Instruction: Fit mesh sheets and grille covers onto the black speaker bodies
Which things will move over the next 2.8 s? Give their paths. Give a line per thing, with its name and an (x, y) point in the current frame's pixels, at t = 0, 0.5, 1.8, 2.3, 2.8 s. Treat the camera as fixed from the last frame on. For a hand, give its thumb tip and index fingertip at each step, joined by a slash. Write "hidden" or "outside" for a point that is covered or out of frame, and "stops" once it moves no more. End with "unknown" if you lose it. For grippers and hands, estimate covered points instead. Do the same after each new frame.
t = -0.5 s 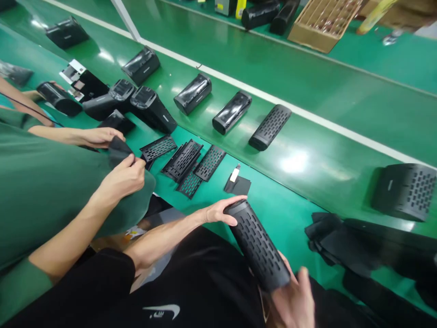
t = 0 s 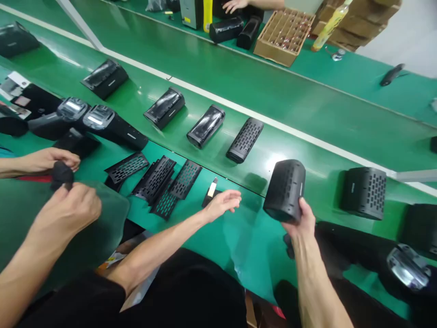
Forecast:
black speaker body with perforated grille: (285, 190) (288, 154) (310, 175) stops
black perforated grille cover: (185, 179) (185, 179) (185, 179) (187, 182) (222, 221)
left hand: (242, 202)/(241, 195) (238, 207)/(239, 207) unknown
right hand: (295, 198)/(291, 196) (288, 159)/(291, 158) (235, 256)/(235, 257) (181, 203)/(182, 187) (233, 220)/(232, 217)

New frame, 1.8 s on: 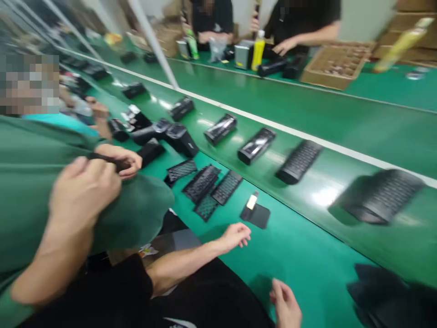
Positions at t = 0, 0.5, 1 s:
black perforated grille cover: (227, 186) (225, 186) (260, 231)
right hand: (274, 275)/(272, 279) (218, 206)/(221, 190) (273, 232)/(271, 231)

